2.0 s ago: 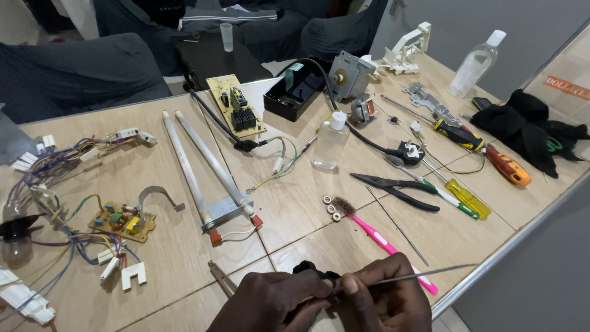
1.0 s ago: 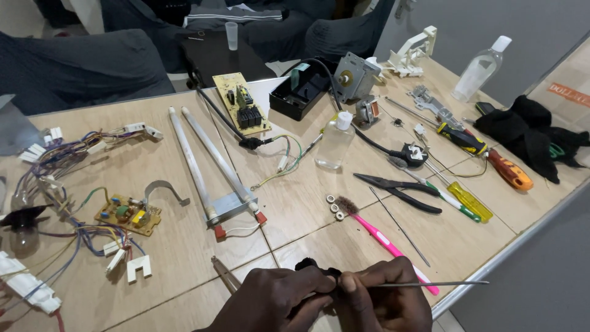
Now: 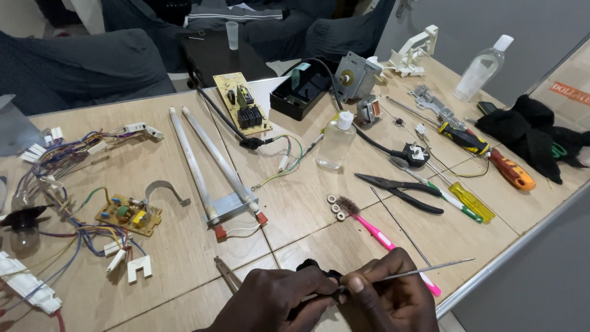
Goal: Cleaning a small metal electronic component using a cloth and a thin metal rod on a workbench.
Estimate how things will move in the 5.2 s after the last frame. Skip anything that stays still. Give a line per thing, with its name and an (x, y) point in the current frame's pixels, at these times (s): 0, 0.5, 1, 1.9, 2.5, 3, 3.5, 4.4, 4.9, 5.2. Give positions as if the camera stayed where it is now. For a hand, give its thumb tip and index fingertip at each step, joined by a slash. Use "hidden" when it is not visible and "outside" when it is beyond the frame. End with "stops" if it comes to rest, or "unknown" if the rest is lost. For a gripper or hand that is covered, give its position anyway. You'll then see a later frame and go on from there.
small black cloth: (317, 269) (316, 271) (331, 277) (328, 278) (330, 277) (333, 278) (322, 273) (330, 274) (328, 274) (334, 277)
thin metal rod: (407, 274) (405, 270) (406, 267) (406, 270) (411, 276) (414, 282) (420, 299) (409, 296) (424, 299) (418, 298)
left hand: (332, 301)/(334, 292) (331, 302)/(335, 291) (333, 301)/(341, 289) (330, 304)/(335, 293) (328, 299)/(330, 288) (327, 301)/(329, 288) (333, 305)/(342, 291) (328, 302)/(331, 289) (326, 302)/(345, 282) (328, 304)/(340, 281)
right hand: (348, 277)/(364, 284) (346, 279)/(364, 286) (356, 274)/(371, 283) (345, 281)/(364, 285) (343, 279)/(362, 287) (342, 281)/(362, 293) (347, 278)/(351, 293) (341, 283)/(356, 298) (348, 285)/(366, 297) (342, 281)/(353, 300)

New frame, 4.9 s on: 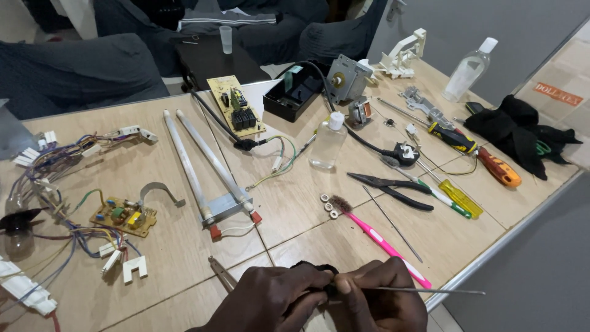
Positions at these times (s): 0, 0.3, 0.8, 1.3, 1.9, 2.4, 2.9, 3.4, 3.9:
small black cloth: (321, 269) (326, 271) (340, 268) (353, 268) (354, 279) (352, 261) (339, 260) (338, 260) (325, 269)
thin metal rod: (413, 290) (407, 289) (441, 288) (444, 288) (446, 285) (445, 284) (436, 281) (418, 279) (411, 279)
three-armed brown bracket: (222, 275) (223, 275) (300, 297) (306, 296) (314, 327) outside outside outside (265, 328)
left hand: (320, 296)/(337, 277) (322, 298)/(333, 276) (325, 299)/(330, 258) (336, 299)/(342, 261) (344, 279)/(359, 264) (335, 270)/(340, 265) (296, 260)/(316, 260) (281, 268)/(307, 228) outside/(314, 308)
right hand: (340, 279)/(358, 290) (334, 276)/(345, 293) (373, 259)/(389, 273) (374, 262)/(388, 275) (373, 260)/(387, 274) (371, 258)/(385, 271) (369, 253)/(383, 265) (370, 254)/(383, 266) (351, 265)/(368, 272)

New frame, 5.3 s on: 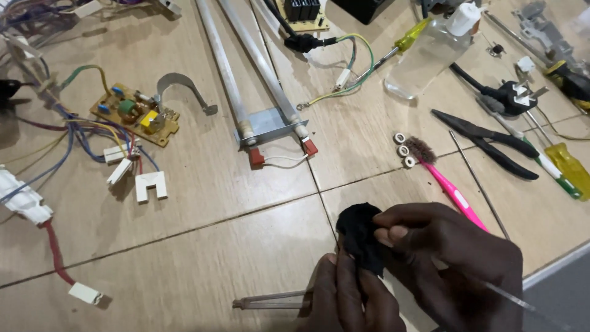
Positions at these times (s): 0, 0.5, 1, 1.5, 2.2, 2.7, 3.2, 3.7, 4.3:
small black cloth: (360, 235) (357, 242) (356, 248) (349, 249) (346, 254) (357, 252) (365, 245) (366, 245) (374, 256)
thin metal rod: (489, 287) (486, 291) (484, 294) (485, 301) (484, 298) (474, 268) (468, 281) (461, 293) (460, 275)
left hand: (377, 259)/(362, 270) (368, 263)/(367, 276) (379, 271)/(364, 278) (373, 269)/(367, 276) (362, 264)/(366, 266) (369, 265)/(358, 273) (355, 243)/(343, 249) (351, 243)/(341, 256) (353, 232)/(347, 231)
right hand: (390, 238)/(389, 253) (383, 256)/(380, 260) (388, 246)/(394, 255) (384, 252)/(385, 255) (390, 253)/(390, 265) (380, 243)/(396, 270) (378, 240)/(376, 250) (376, 231)/(384, 266) (381, 233)/(372, 253)

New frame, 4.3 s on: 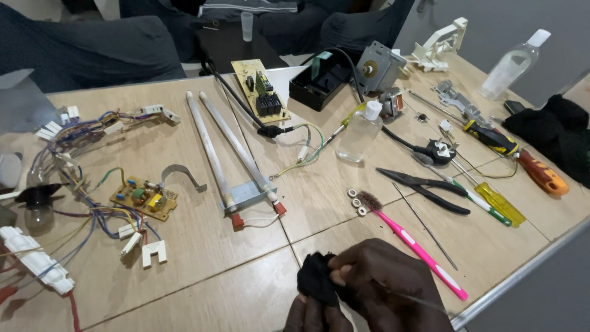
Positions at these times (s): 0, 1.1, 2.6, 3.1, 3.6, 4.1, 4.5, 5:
small black cloth: (317, 278) (333, 287) (319, 261) (319, 261) (319, 261) (319, 261) (319, 261) (321, 256)
thin metal rod: (401, 295) hidden (441, 246) (410, 270) (394, 276) (390, 295) (404, 297) (401, 303)
three-armed brown bracket: hidden outside outside outside (327, 287) (323, 289) outside (321, 285)
left hand: (333, 279)/(328, 279) (353, 329)/(351, 331) (349, 301)/(342, 301) (347, 312)/(335, 299) (340, 292)/(333, 302) (348, 290)/(330, 295) (345, 312)/(331, 303) (342, 316)/(331, 298)
right hand: (341, 271)/(338, 289) (362, 274)/(355, 269) (386, 246)/(363, 258) (350, 265)/(335, 265) (343, 268)/(328, 267) (348, 278)/(327, 285) (357, 283)/(337, 299) (354, 286)/(338, 300)

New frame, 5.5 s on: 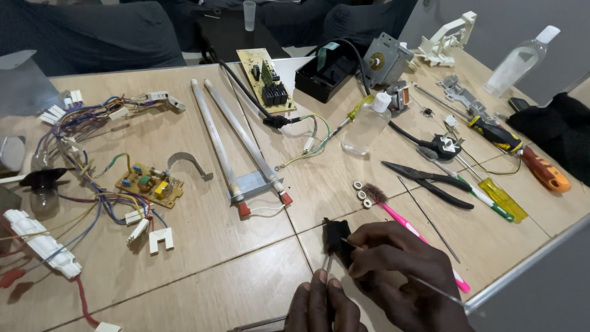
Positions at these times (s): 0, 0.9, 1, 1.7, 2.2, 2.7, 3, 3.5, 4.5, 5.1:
small black cloth: (337, 240) (337, 247) (335, 248) (327, 242) (332, 243) (339, 258) (351, 273) (347, 273) (334, 290) (335, 293)
thin metal rod: (410, 275) (419, 251) (419, 253) (406, 245) (397, 239) (415, 227) (407, 227) (412, 239) (397, 260) (384, 283)
three-armed brown bracket: (325, 269) (290, 324) (289, 324) (329, 272) (330, 270) (280, 320) (328, 318) (328, 314) (332, 321) (322, 304)
left hand: (347, 302)/(333, 287) (348, 288)/(344, 300) (350, 286)/(343, 293) (337, 283)/(335, 287) (346, 306)/(334, 284) (360, 309)/(361, 300) (289, 327)/(309, 288) outside/(294, 321) outside/(299, 326) (306, 317)/(311, 284)
right hand: (355, 266)/(357, 277) (371, 252)/(361, 265) (367, 253)/(362, 270) (347, 249)/(346, 259) (351, 247)/(346, 261) (362, 257)/(356, 266) (360, 253)/(358, 264) (362, 264)/(359, 277) (344, 300)/(346, 293) (355, 300)/(350, 270)

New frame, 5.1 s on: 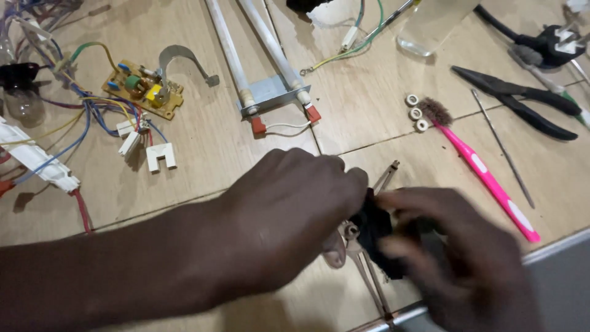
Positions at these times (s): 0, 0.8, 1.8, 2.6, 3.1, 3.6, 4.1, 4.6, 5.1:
small black cloth: (376, 232) (371, 216) (389, 214) (362, 238) (365, 214) (568, 316) (491, 308) (522, 315) (481, 283)
thin metal rod: (437, 219) (403, 253) (470, 259) (390, 228) (397, 282) outside outside outside (561, 330)
three-armed brown bracket: (352, 232) (353, 225) (355, 226) (354, 229) (355, 223) (351, 224) (361, 223) (350, 226) (349, 230)
left hand: (332, 244)/(340, 211) (322, 219)/(333, 209) (309, 228)/(337, 205) (315, 224)/(335, 211) (324, 220)/(332, 216) (325, 227)/(322, 214) (287, 208)/(347, 192) (288, 222)/(335, 228) (355, 190)/(387, 176)
right hand: (395, 235)/(392, 200) (373, 228)/(368, 212) (401, 200)/(380, 191) (377, 253)/(374, 259) (362, 239)/(362, 217) (550, 301)/(549, 300) (516, 325)/(507, 327) outside (503, 298)/(502, 289)

